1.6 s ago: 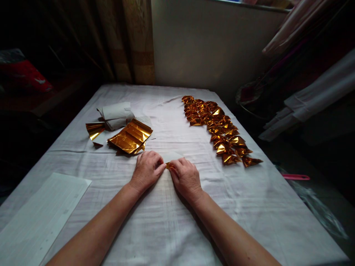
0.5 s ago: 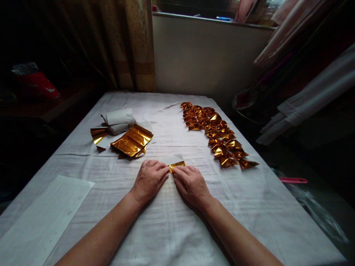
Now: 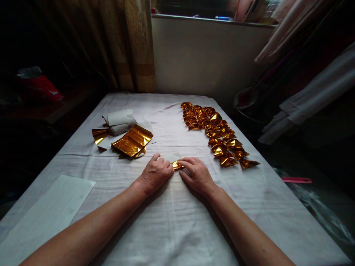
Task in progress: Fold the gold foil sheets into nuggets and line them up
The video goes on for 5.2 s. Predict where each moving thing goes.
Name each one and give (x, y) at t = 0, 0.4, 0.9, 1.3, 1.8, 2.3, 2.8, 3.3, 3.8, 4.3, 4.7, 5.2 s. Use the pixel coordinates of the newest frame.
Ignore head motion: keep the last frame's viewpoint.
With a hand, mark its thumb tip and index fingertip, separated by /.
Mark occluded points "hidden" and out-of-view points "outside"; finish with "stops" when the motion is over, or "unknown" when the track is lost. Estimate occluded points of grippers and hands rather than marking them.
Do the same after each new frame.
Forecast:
gold foil piece folded into a nugget: (176, 165) (171, 171) (171, 171) (171, 171) (170, 172) (169, 171) (170, 172) (172, 170) (171, 167) (172, 167) (168, 168) (176, 168)
left hand: (172, 168)/(168, 171) (167, 178)/(168, 175) (170, 192)/(173, 177) (170, 193)/(173, 177) (171, 193)/(173, 179) (171, 189)/(174, 177) (165, 175)/(165, 173) (167, 172)/(164, 174) (165, 169)/(164, 167) (166, 168)/(166, 169) (165, 169)/(165, 169) (173, 175)/(177, 164)
right hand: (182, 170)/(177, 163) (176, 177)/(174, 178) (180, 176)/(178, 176) (179, 171)/(179, 174) (177, 173)/(179, 173) (178, 177)/(173, 174) (174, 178)/(173, 172) (177, 171)/(176, 172) (177, 165)/(179, 167) (179, 164)/(178, 165) (168, 181)/(168, 165) (174, 179)/(176, 163)

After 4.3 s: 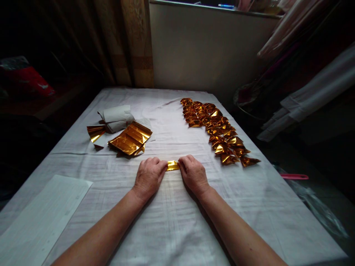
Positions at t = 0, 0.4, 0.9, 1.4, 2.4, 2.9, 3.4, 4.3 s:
gold foil piece folded into a nugget: (172, 166) (168, 166) (176, 166) (172, 166) (174, 166) (177, 173) (177, 173) (166, 171)
left hand: (166, 167)/(165, 167) (165, 167)/(164, 167) (173, 173)/(177, 163) (161, 183)/(165, 167) (169, 169)/(170, 162) (176, 175)/(176, 173) (176, 177)/(178, 174) (164, 177)/(167, 177)
right hand: (180, 162)/(178, 163) (168, 180)/(167, 163) (174, 178)/(176, 161) (174, 178)/(177, 160) (179, 176)/(176, 164) (180, 174)/(177, 174) (180, 174)/(176, 173) (171, 183)/(169, 184)

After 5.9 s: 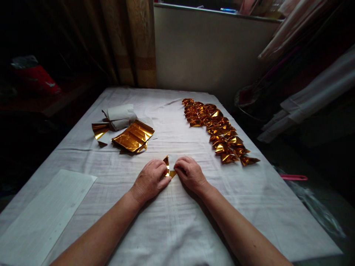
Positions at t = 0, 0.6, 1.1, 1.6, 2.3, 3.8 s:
left hand: (169, 176)/(167, 176) (169, 176)/(168, 175) (162, 174)/(176, 159) (166, 174)/(176, 167) (171, 176)/(178, 173) (167, 179)/(169, 174)
right hand: (176, 168)/(174, 170) (178, 158)/(176, 151) (180, 164)/(177, 159) (183, 169)/(179, 165) (182, 175)/(175, 168) (179, 175)/(174, 169)

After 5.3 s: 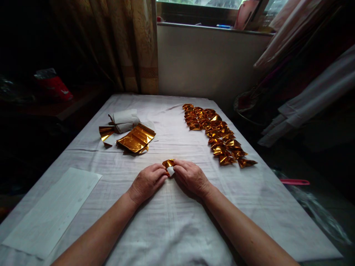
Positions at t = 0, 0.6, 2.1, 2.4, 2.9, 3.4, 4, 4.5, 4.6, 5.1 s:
gold foil piece folded into a nugget: (170, 167) (168, 168) (164, 167) (168, 165) (168, 165) (167, 165) (166, 164) (166, 151) (167, 148) (170, 148)
left hand: (166, 176)/(169, 176) (164, 176)/(167, 175) (162, 168)/(165, 165) (160, 168)/(164, 165) (164, 182)/(167, 168) (162, 170)/(162, 169) (159, 165)/(159, 167) (159, 149)/(159, 152) (160, 146)/(160, 149) (164, 146)/(161, 151)
right hand: (176, 171)/(172, 171) (175, 174)/(171, 175) (167, 178)/(163, 164) (171, 179)/(170, 163) (171, 178)/(171, 163) (170, 172)/(170, 165) (170, 165)/(170, 165) (172, 152)/(171, 154) (175, 149)/(172, 152) (178, 146)/(175, 151)

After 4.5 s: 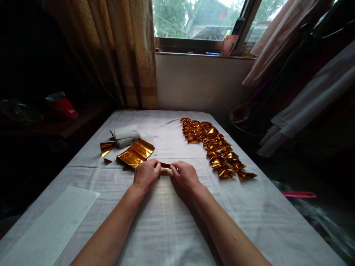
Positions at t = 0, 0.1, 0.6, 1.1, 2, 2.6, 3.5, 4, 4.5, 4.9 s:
gold foil piece folded into a nugget: (165, 166) (167, 162) (169, 162) (170, 163) (171, 162) (169, 162) (181, 152) (195, 144) stops
left hand: (158, 163)/(159, 167) (159, 160)/(160, 163) (163, 161)/(160, 166) (164, 161)/(163, 167) (164, 161)/(163, 168) (163, 160)/(162, 168) (166, 160)/(163, 167) (162, 159)/(162, 167) stops
right hand: (172, 166)/(170, 169) (174, 163)/(172, 166) (177, 160)/(175, 165) (177, 161)/(175, 164) (177, 161)/(175, 165) (177, 161)/(175, 167) (190, 152)/(188, 153) (202, 144)/(203, 147) (190, 155)/(187, 156) (182, 160)/(180, 162)

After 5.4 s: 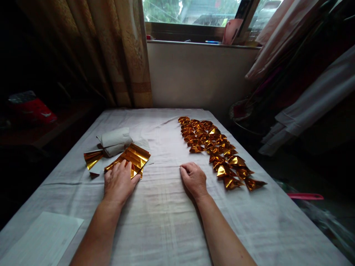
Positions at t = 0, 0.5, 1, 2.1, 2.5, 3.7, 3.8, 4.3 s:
gold foil sheet with white backing: (129, 160) (133, 160) (144, 159) (171, 178) (176, 182) (166, 172) stops
left hand: (137, 174)/(133, 168) (136, 173)/(135, 174) (147, 169)/(148, 170) (159, 171)/(161, 171) (160, 189)/(167, 178) (157, 170)/(156, 162) (157, 170)/(157, 161) (175, 198)/(173, 175)
right hand: (183, 167)/(180, 168) (183, 167)/(179, 169) (183, 167)/(179, 166) (183, 167)/(181, 165) (183, 165)/(183, 158) (176, 169)/(174, 162) stops

